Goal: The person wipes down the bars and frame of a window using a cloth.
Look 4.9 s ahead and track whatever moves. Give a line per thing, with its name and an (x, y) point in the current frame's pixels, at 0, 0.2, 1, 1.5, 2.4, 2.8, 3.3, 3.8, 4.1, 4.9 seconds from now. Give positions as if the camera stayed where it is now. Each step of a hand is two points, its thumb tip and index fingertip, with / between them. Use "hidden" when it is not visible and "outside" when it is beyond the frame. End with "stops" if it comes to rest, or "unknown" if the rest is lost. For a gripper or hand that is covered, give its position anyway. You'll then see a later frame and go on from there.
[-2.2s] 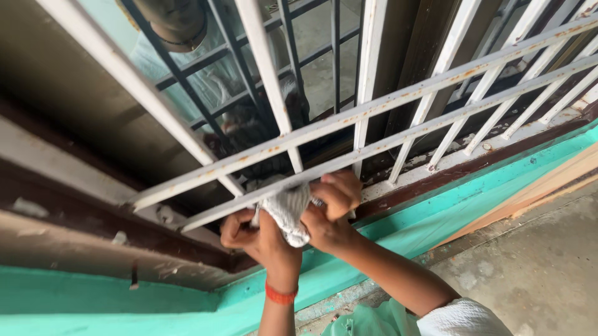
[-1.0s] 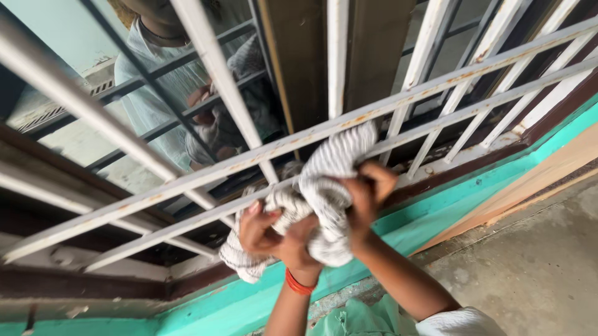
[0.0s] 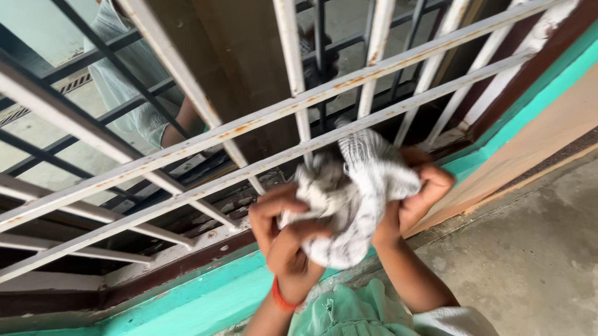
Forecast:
white and grey striped cloth: (348, 194) (345, 174) (348, 218) (432, 149) (427, 155) (470, 165) (526, 44) (368, 141) (257, 191) (165, 235)
left hand: (342, 233)/(325, 229) (356, 197)/(344, 196) (353, 239)/(347, 219) (446, 164)/(442, 150) (424, 193)/(430, 190) (469, 207)/(477, 203) (528, 86)/(586, 39) (323, 152)/(328, 130) (205, 212)/(191, 192) (146, 272)/(115, 265)
right hand: (377, 180)/(395, 168) (355, 159)/(378, 147) (385, 217)/(387, 195) (452, 129)/(465, 124) (428, 176)/(445, 153) (467, 173)/(487, 150) (504, 44)/outside (332, 142)/(336, 94) (210, 201)/(197, 158) (146, 272)/(112, 261)

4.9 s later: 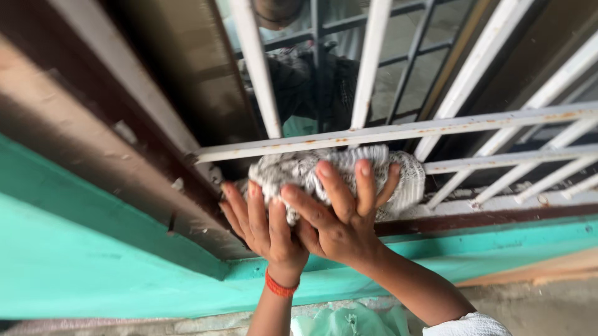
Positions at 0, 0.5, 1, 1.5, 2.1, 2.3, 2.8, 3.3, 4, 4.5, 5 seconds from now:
white and grey striped cloth: (329, 181) (323, 211) (345, 239) (452, 215) (486, 230) (489, 244) (473, 260) (576, 248) (508, 227) (578, 240) outside
left hand: (294, 209)/(278, 191) (323, 249)/(310, 224) (318, 299)/(328, 281) (412, 257)/(420, 240) (460, 262)/(472, 262) (467, 272)/(476, 275) (466, 295)/(473, 293) (540, 285)/(563, 272) (503, 257)/(511, 245) (571, 288)/outside outside
right hand: (296, 209)/(286, 186) (328, 249)/(329, 214) (345, 273)/(362, 285) (457, 238)/(485, 229) (481, 239)/(512, 244) (497, 253)/(521, 256) (482, 276)/(495, 269) outside (517, 243)/(523, 236) (596, 260)/outside (593, 210)/outside

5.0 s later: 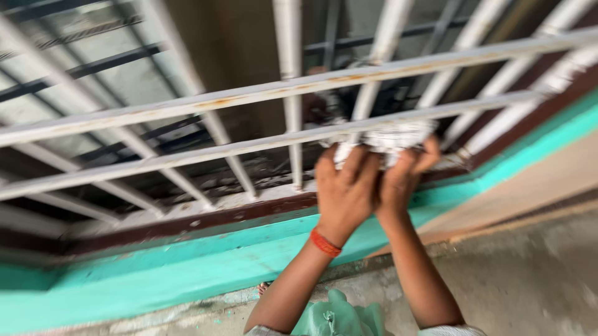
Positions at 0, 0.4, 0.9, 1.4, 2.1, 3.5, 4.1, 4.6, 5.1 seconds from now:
white and grey striped cloth: (383, 138) (356, 151) (448, 133) (411, 149) (363, 139) (250, 214) (171, 197) (188, 225) (122, 186)
left hand: (377, 174)/(378, 154) (363, 188)/(365, 178) (431, 160)/(449, 148) (399, 182)/(409, 170) (353, 168)/(357, 163) (246, 240)/(245, 224) (180, 205)/(162, 193) (198, 251)/(188, 240) (157, 194)/(122, 179)
right hand: (387, 147)/(411, 136) (371, 172)/(385, 163) (458, 143)/(477, 132) (424, 173)/(434, 161) (365, 159)/(375, 142) (272, 222)/(263, 209) (196, 206)/(188, 203) (218, 229)/(202, 224) (173, 201)/(157, 184)

